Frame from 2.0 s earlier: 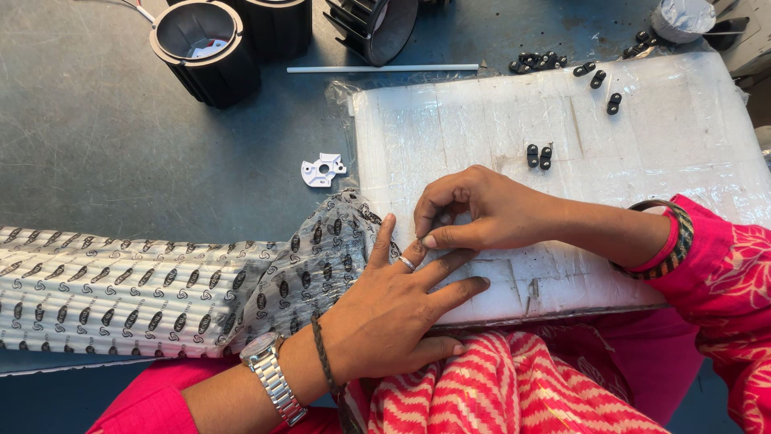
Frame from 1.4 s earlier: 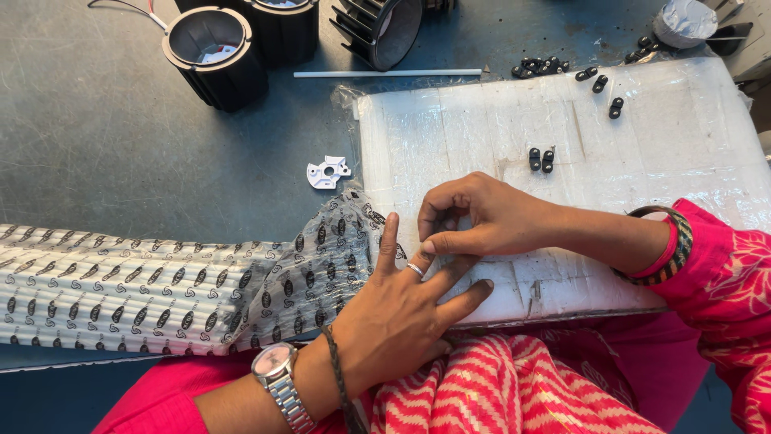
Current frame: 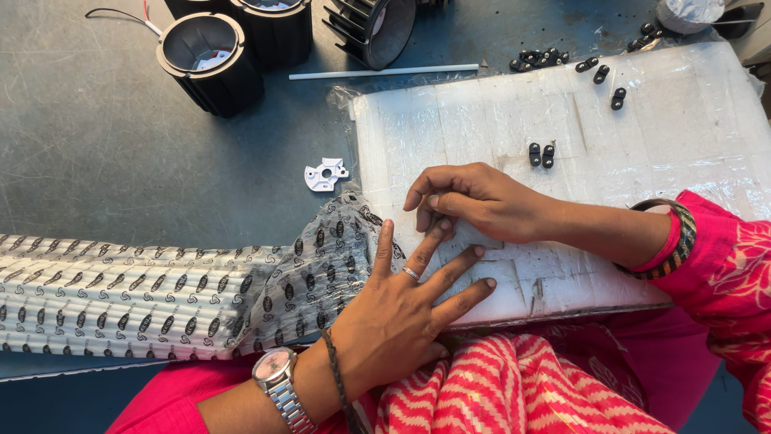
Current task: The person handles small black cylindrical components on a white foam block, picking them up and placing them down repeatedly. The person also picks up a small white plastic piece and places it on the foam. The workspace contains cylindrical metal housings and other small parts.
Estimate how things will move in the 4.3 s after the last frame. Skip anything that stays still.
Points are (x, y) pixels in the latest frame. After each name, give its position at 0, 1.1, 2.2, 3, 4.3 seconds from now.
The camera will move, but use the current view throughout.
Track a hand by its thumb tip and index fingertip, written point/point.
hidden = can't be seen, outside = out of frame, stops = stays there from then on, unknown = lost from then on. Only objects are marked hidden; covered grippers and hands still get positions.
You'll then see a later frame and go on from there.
left hand: (456, 356)/(495, 284) (430, 371)/(481, 290) (433, 377)/(466, 297) (418, 371)/(448, 289) (421, 371)/(451, 294)
right hand: (428, 201)/(406, 211) (436, 162)/(419, 155) (449, 249)/(409, 258) (429, 251)/(405, 260) (450, 230)/(442, 240)

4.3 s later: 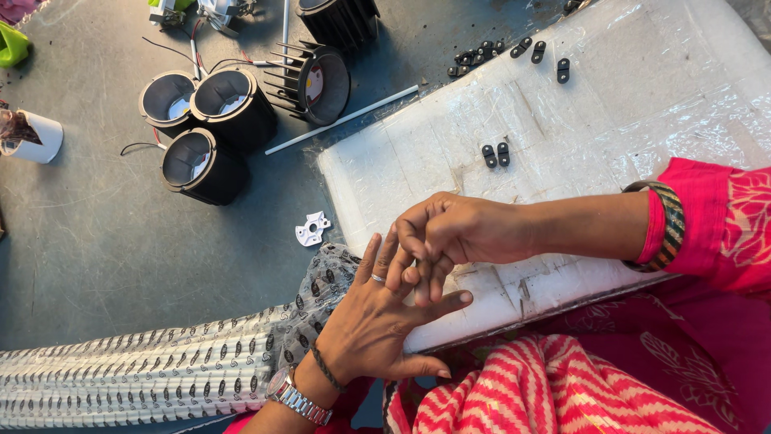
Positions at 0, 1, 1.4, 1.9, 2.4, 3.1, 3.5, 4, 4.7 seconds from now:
left hand: (449, 385)/(466, 301) (456, 370)/(465, 289) (457, 371)/(464, 292) (457, 367)/(463, 287) (395, 273)/(395, 259) (403, 269)/(415, 258) (386, 271)/(401, 273) (393, 269)/(415, 269) (386, 264)/(409, 273)
right hand: (425, 252)/(420, 262) (418, 277)/(399, 287) (422, 279)/(414, 287) (417, 271)/(402, 278) (414, 233)/(413, 255) (413, 262)/(422, 266) (413, 259)/(418, 264) (413, 264)/(421, 266) (407, 252)/(415, 265)

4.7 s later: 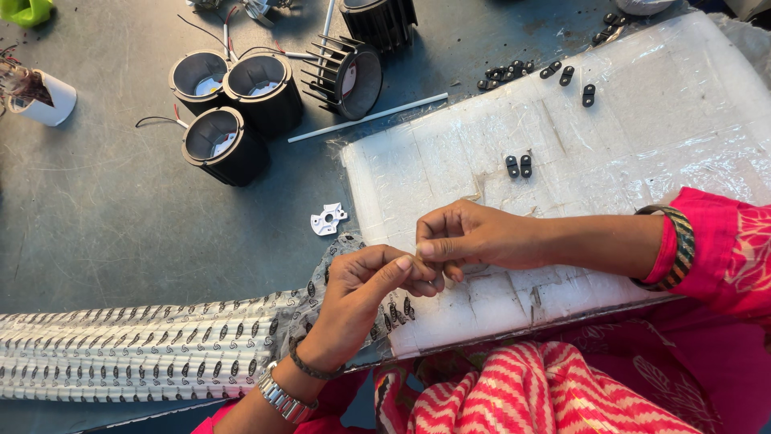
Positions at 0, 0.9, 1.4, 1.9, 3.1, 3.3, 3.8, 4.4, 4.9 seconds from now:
left hand: (400, 261)/(420, 273) (412, 269)/(429, 286) (414, 271)/(429, 290) (418, 273)/(430, 292) (418, 274)/(434, 292) (418, 275)/(434, 291) (415, 283)/(430, 299) (416, 285)/(434, 299) (417, 288)/(433, 306)
right hand: (423, 251)/(427, 266) (425, 262)/(419, 257) (425, 265)/(417, 266) (428, 268)/(421, 263) (432, 271)/(420, 267) (431, 270)/(419, 268) (438, 285)/(422, 278) (439, 287)/(420, 285) (442, 295)/(425, 286)

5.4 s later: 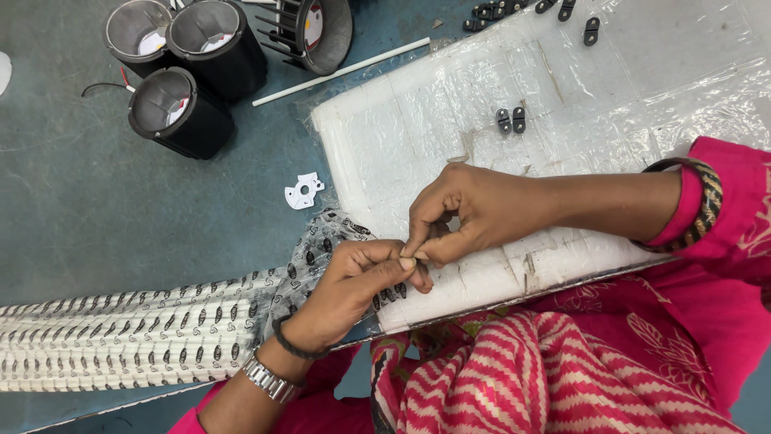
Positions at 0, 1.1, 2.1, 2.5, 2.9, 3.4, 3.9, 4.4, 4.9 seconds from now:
left hand: (408, 261)/(424, 275) (409, 265)/(426, 279) (411, 270)/(421, 278) (420, 265)/(397, 288) (422, 261)/(431, 267) (416, 259)/(420, 274) (397, 245)/(404, 238) (409, 257)/(423, 225) (400, 270)/(432, 221)
right hand: (425, 260)/(411, 260) (426, 265)/(412, 266) (412, 252)/(412, 259) (417, 278)/(406, 268) (408, 263)/(410, 269) (404, 251)/(406, 259) (411, 227)/(406, 226) (435, 213)/(406, 221) (439, 210)/(406, 206)

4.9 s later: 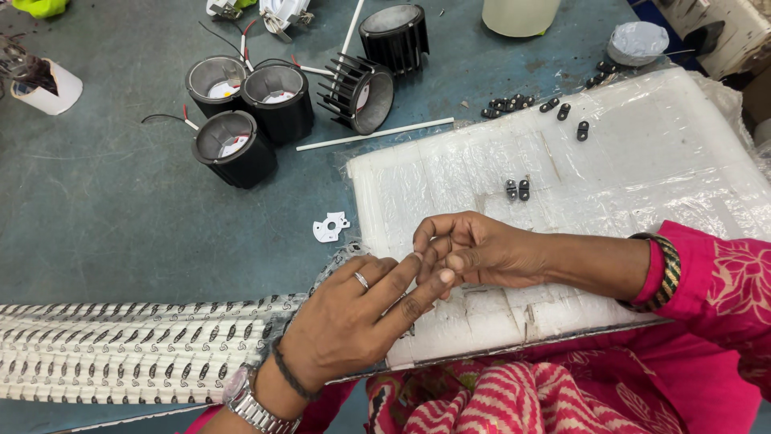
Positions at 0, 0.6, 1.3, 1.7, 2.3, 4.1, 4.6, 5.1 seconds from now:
left hand: (411, 312)/(447, 269) (408, 309)/(440, 271) (439, 355)/(453, 277) (437, 356)/(444, 276) (363, 272)/(347, 287) (455, 152)/(469, 165) (460, 166)/(455, 171) (460, 171)/(446, 168)
right hand: (453, 260)/(420, 255) (442, 267)/(408, 260) (453, 279)/(401, 265) (452, 278)/(398, 264) (462, 236)/(455, 251) unknown

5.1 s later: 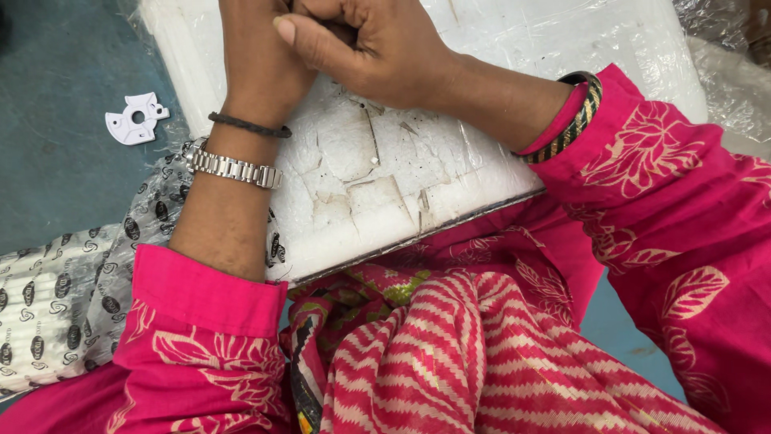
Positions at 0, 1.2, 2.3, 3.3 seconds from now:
left hand: (331, 15)/(310, 10) outside outside (313, 12)/(322, 11)
right hand: (292, 29)/(348, 52) (270, 40)/(297, 31) (266, 4)/(290, 1) outside

